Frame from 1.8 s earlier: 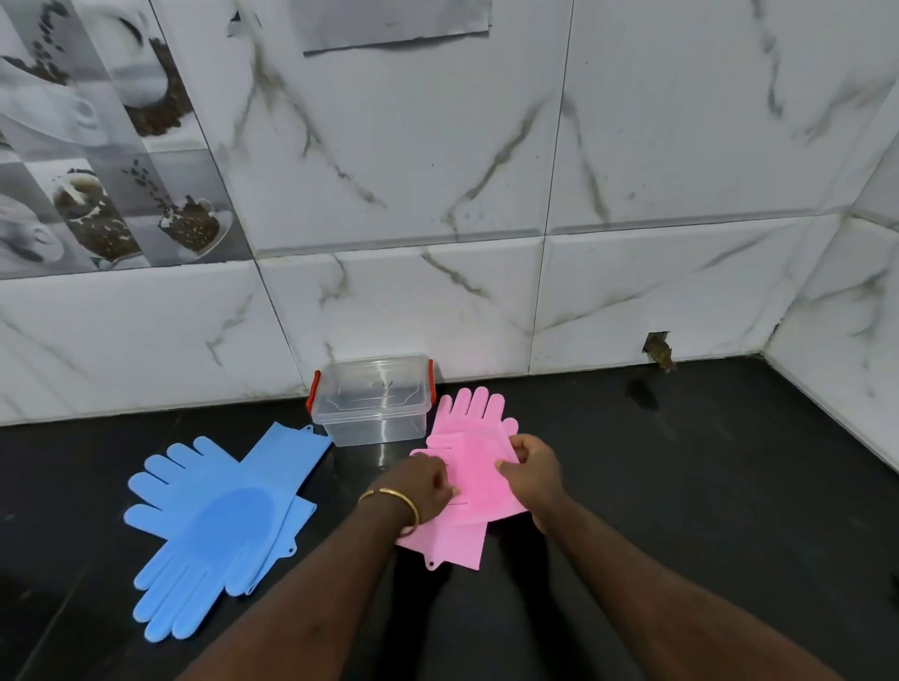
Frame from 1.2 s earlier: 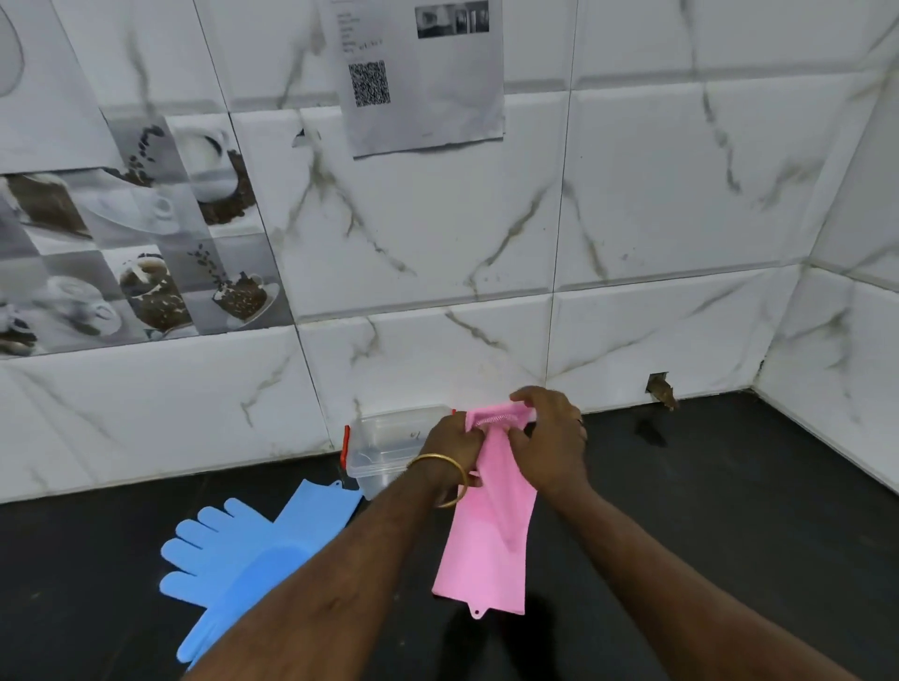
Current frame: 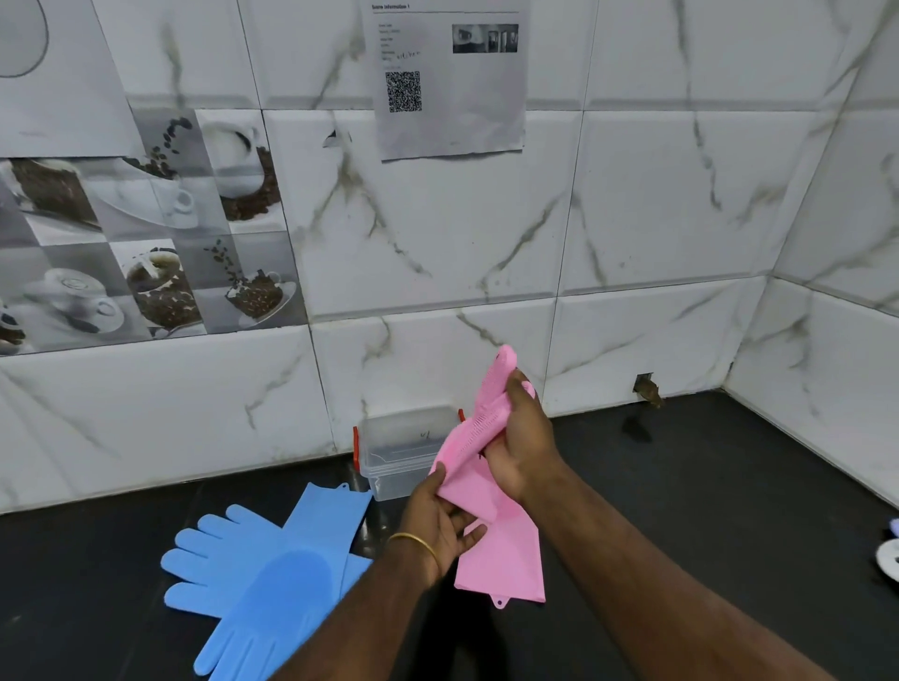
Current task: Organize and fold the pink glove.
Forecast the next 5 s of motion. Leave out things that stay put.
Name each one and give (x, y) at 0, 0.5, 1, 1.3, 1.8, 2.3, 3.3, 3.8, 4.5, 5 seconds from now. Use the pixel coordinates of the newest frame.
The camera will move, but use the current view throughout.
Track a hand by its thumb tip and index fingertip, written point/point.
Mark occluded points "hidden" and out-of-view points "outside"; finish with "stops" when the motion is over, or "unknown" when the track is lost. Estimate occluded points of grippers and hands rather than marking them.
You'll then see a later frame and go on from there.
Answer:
pink silicone glove: (475, 435) (450, 408) (475, 479) (508, 537) (514, 602) (515, 607) (513, 621) stops
pink silicone glove: (503, 541) (503, 541) (503, 541) (503, 541) (503, 541) (503, 541) (539, 474) (545, 430) (493, 432) (466, 409)
left hand: (448, 466)/(468, 480) (536, 495)/(554, 500) (429, 468)/(450, 461) (417, 519)/(448, 521) (420, 598)/(447, 601) (412, 571)/(407, 578) (525, 439)/(524, 434) (520, 381)/(548, 381) (429, 450)/(457, 448) (368, 473)/(449, 485)
right hand: (508, 371)/(494, 374) (504, 340)/(488, 342) (575, 417)/(538, 415) (608, 482)/(574, 477) (615, 544)/(584, 549) (621, 563)/(624, 557) (551, 624)/(532, 605) (521, 516)/(514, 507) (514, 413)/(499, 424) (502, 384)/(474, 387)

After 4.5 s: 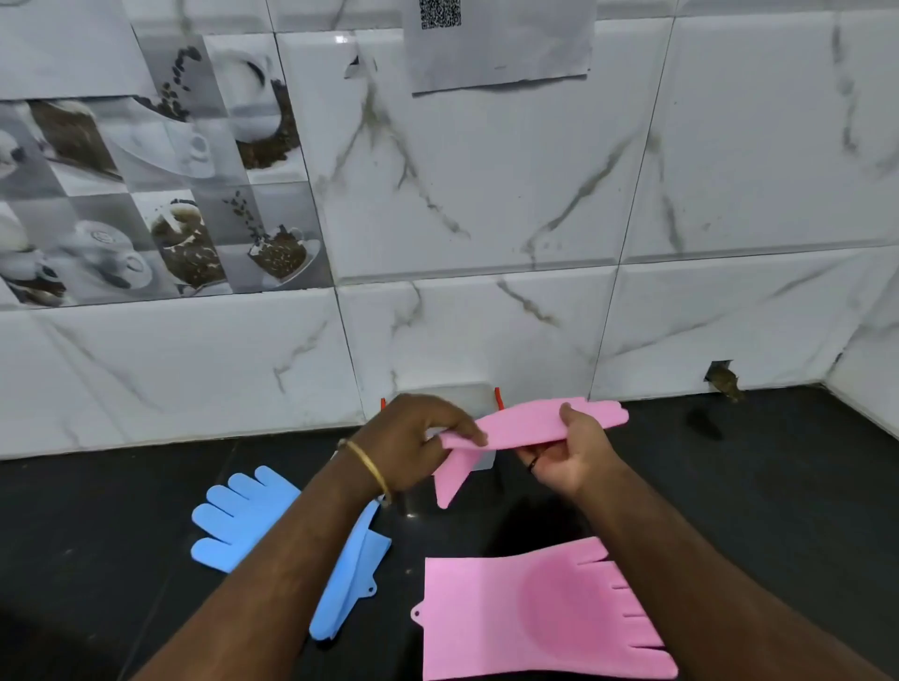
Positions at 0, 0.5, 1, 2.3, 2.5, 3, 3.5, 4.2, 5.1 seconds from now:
pink silicone glove: (523, 424) (481, 399) (483, 473) (583, 632) (569, 630) (568, 641) (583, 653) (543, 644) (548, 632)
left hand: (448, 437)/(480, 437) (378, 455)/(470, 476) (425, 469)/(425, 451) (455, 595)/(447, 567) (451, 602)/(440, 569) (450, 613)/(438, 588) (435, 621)/(419, 601) (426, 575)/(421, 576) (431, 551)/(425, 551)
right hand: (554, 400)/(536, 410) (539, 366)/(507, 367) (615, 414)/(582, 405) (649, 580)/(619, 567) (641, 586)/(612, 574) (632, 599)/(627, 588) (661, 617)/(675, 597) (678, 614)/(673, 602) (672, 633)/(687, 599)

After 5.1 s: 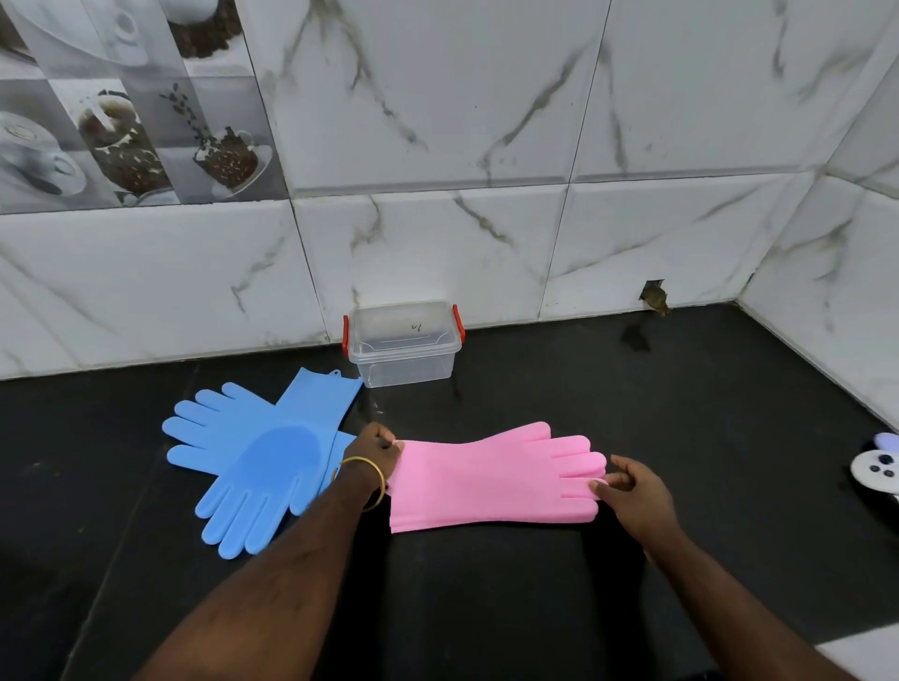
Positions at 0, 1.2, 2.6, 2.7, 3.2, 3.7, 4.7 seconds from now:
pink silicone glove: hidden (536, 474) (536, 474) (545, 467) (577, 383) (540, 405) (525, 408)
pink silicone glove: (494, 480) (542, 472) (545, 470) (551, 463) hidden hidden hidden
left hand: (397, 443)/(391, 443) (481, 478)/(470, 430) (512, 472)/(502, 456) (520, 456)/(515, 440) (570, 419)/(585, 412) (512, 420)/(510, 427) (496, 434)/(471, 408)
right hand: (594, 488)/(608, 465) (470, 421)/(461, 422) (567, 478)/(556, 469) (565, 475)/(554, 465) (561, 397)/(552, 394) (549, 412)/(542, 395) (540, 418)/(547, 400)

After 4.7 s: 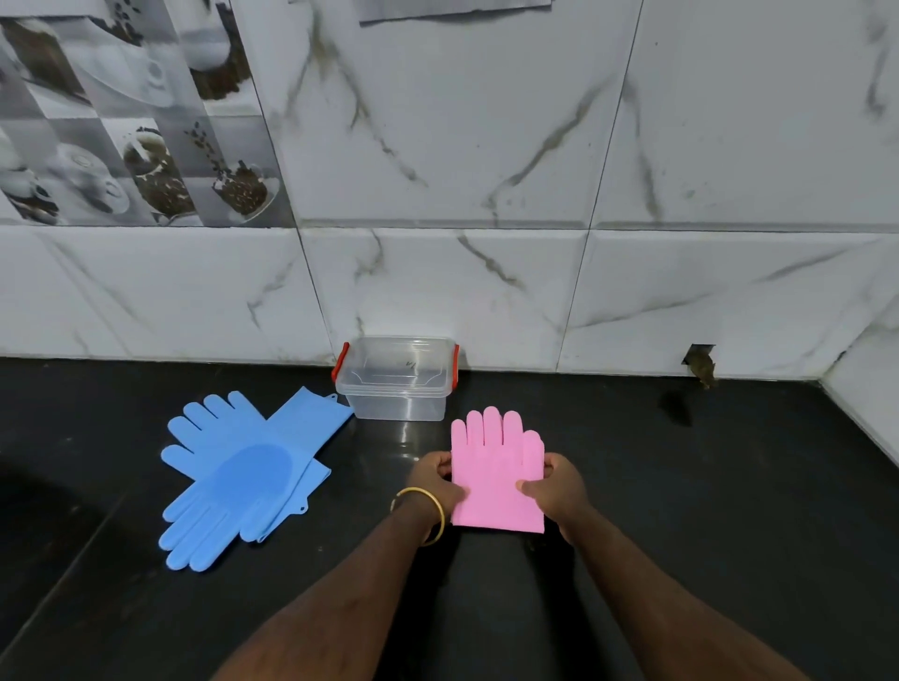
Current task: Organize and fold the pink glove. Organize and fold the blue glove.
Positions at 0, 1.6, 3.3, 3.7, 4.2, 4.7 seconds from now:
pink silicone glove: (497, 475) (478, 474) stops
blue silicone glove: (253, 475) (200, 459) (260, 522) (251, 535) (231, 539) (168, 558)
blue silicone glove: (214, 440) (214, 440) (214, 440) (214, 440) (234, 448) (247, 410)
left hand: (465, 496)/(449, 460) (213, 417)/(243, 407) (233, 488)/(246, 474) (242, 516)/(243, 468) (228, 470)/(225, 482) (224, 388)/(219, 397)
right hand: (520, 488)/(536, 467) (307, 428)/(248, 439) (385, 539)/(392, 519) (394, 554)/(421, 539) (399, 559)/(436, 539) (390, 542)/(434, 531)

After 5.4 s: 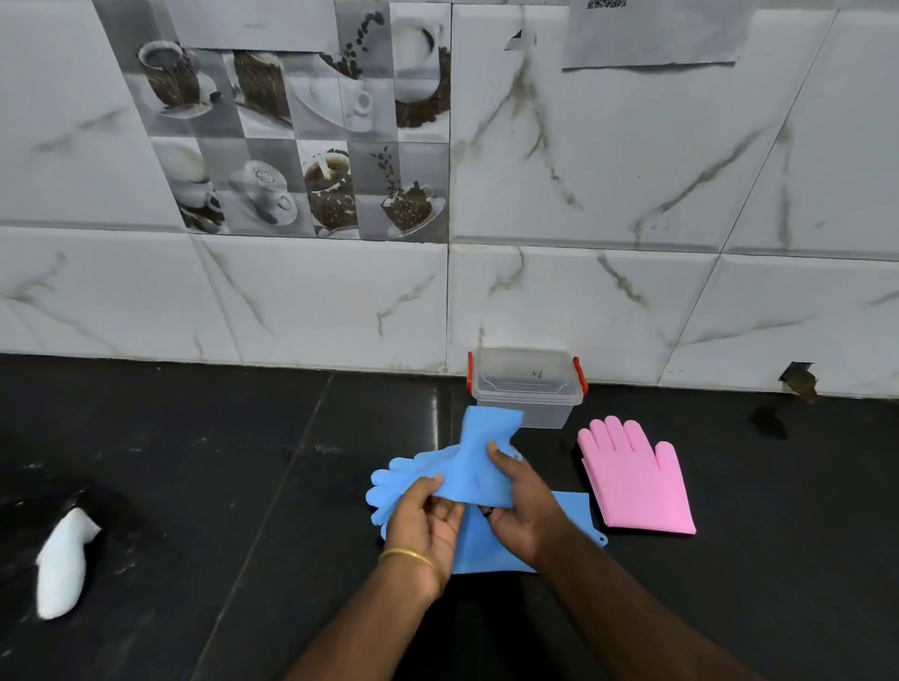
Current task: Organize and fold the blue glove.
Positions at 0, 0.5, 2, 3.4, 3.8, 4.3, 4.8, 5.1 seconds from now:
blue silicone glove: (485, 545) (485, 545) (485, 545) hidden (509, 522) (479, 492) (455, 516) (454, 513)
blue silicone glove: (457, 466) (454, 426) (493, 520) (487, 521) (485, 518) (449, 535) (434, 519) (437, 518)
left hand: (443, 483)/(448, 470) (510, 449)/(499, 442) (410, 486)/(432, 482) (533, 569)/(535, 553) (552, 556)/(542, 563) (466, 492)/(463, 484) (432, 514)/(435, 494) (428, 516)/(421, 495)
right hand: (484, 446)/(473, 441) (488, 395)/(481, 384) (579, 512)/(581, 499) (577, 554)/(607, 551) (565, 539)/(570, 537) (462, 511)/(461, 502) (492, 515)/(509, 517) (480, 509)/(483, 507)

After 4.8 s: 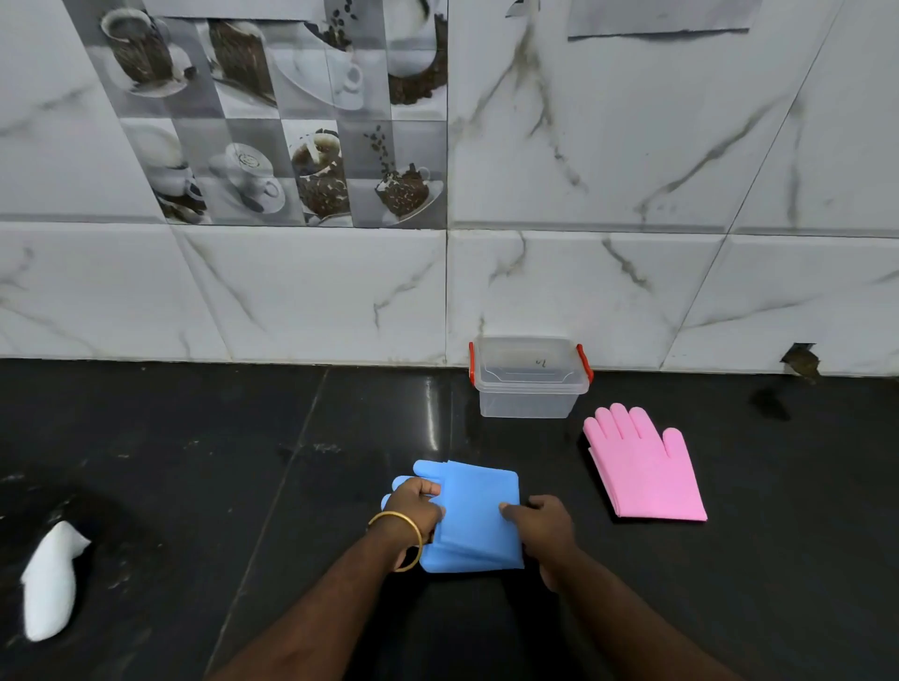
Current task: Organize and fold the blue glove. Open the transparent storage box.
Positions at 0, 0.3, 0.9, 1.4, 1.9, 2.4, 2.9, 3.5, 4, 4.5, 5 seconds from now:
blue silicone glove: (468, 517) (467, 515) (448, 441) (429, 460) (397, 459) (394, 469) (385, 461) stops
transparent storage box with red latches: (528, 376) (528, 376) (528, 376) (528, 376) (528, 376) (528, 376) (528, 376) (528, 376) (532, 386) (534, 435) (526, 450)
left hand: (440, 511)/(441, 490) (435, 514)/(428, 492) (409, 408)/(468, 434) (419, 484)/(424, 459) (369, 462)/(366, 459) (367, 478)/(353, 474) (453, 472)/(449, 440) (475, 406)/(466, 388) (484, 392)/(476, 377) (484, 456)/(476, 432) (481, 421)/(472, 423)
right hand: (502, 510)/(518, 511) (490, 505)/(492, 503) (439, 470)/(438, 463) (456, 445)/(443, 460) (426, 466)/(423, 446) (437, 484)/(452, 455) (605, 473)/(591, 447) (595, 411)/(606, 381) (572, 393)/(586, 379) (585, 450)/(589, 430) (551, 438)/(567, 395)

